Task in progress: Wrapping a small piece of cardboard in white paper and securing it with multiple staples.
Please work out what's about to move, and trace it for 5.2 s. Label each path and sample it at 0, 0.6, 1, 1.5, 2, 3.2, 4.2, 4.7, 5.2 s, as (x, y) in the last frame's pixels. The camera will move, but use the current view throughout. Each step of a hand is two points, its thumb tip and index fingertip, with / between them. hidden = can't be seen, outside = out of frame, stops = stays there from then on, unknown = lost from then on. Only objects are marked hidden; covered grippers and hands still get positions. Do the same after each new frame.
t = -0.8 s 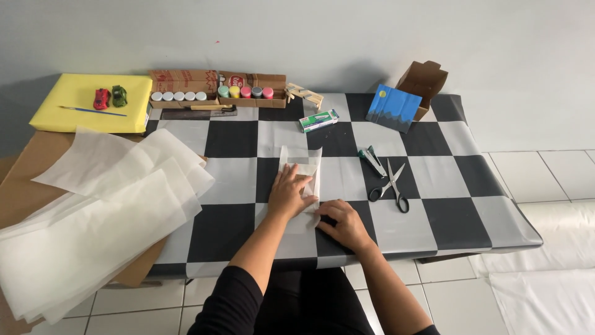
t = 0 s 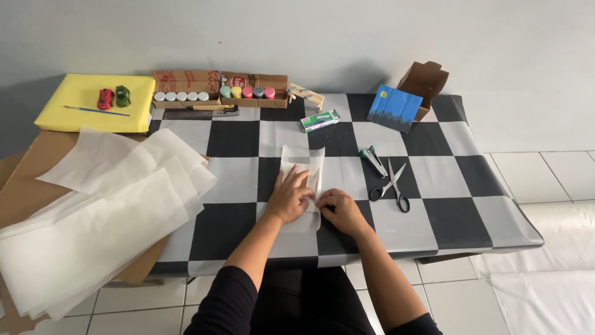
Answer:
small brown cardboard piece with white edges: (300, 183) (301, 183) (301, 183) (301, 184) (301, 184) (303, 184) (306, 164) (301, 188) (302, 183)
left hand: (306, 200)/(311, 200) (308, 203)/(308, 201) (307, 202)/(313, 190) (313, 200)/(319, 187) (312, 201)/(321, 185) (314, 202)/(313, 189) (272, 204)/(270, 201) (276, 203)/(270, 193) (268, 200)/(268, 189)
right hand: (322, 210)/(318, 206) (323, 209)/(318, 209) (321, 211)/(318, 212) (335, 177)/(328, 170) (325, 172)/(320, 167) (333, 169)/(334, 150) (316, 160)/(326, 153) (311, 180)/(307, 171) (291, 212)/(298, 171)

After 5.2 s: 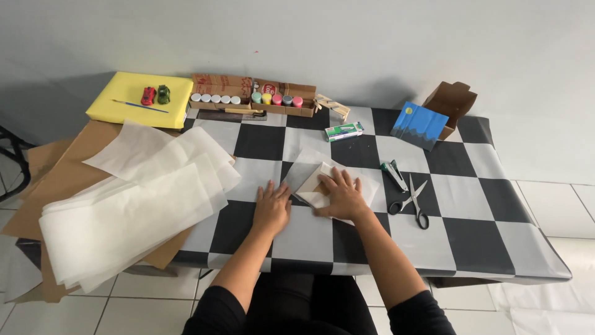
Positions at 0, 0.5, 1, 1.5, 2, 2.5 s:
small sheet of translucent white paper: (327, 188) (331, 187) (328, 187) (334, 185) (338, 189) (344, 190)
small brown cardboard piece with white edges: (323, 188) (327, 184) (325, 184) (327, 184) (337, 187) (338, 188)
left hand: (289, 201)/(289, 190) (289, 203)/(290, 191) (289, 201)/(284, 187) (292, 184)/(290, 184) (316, 198)/(312, 201) (316, 194)/(321, 191)
right hand: (310, 215)/(320, 176) (325, 210)/(320, 179) (323, 203)/(320, 179) (323, 203)/(320, 180) (322, 204)/(326, 187) (340, 192)/(342, 168)

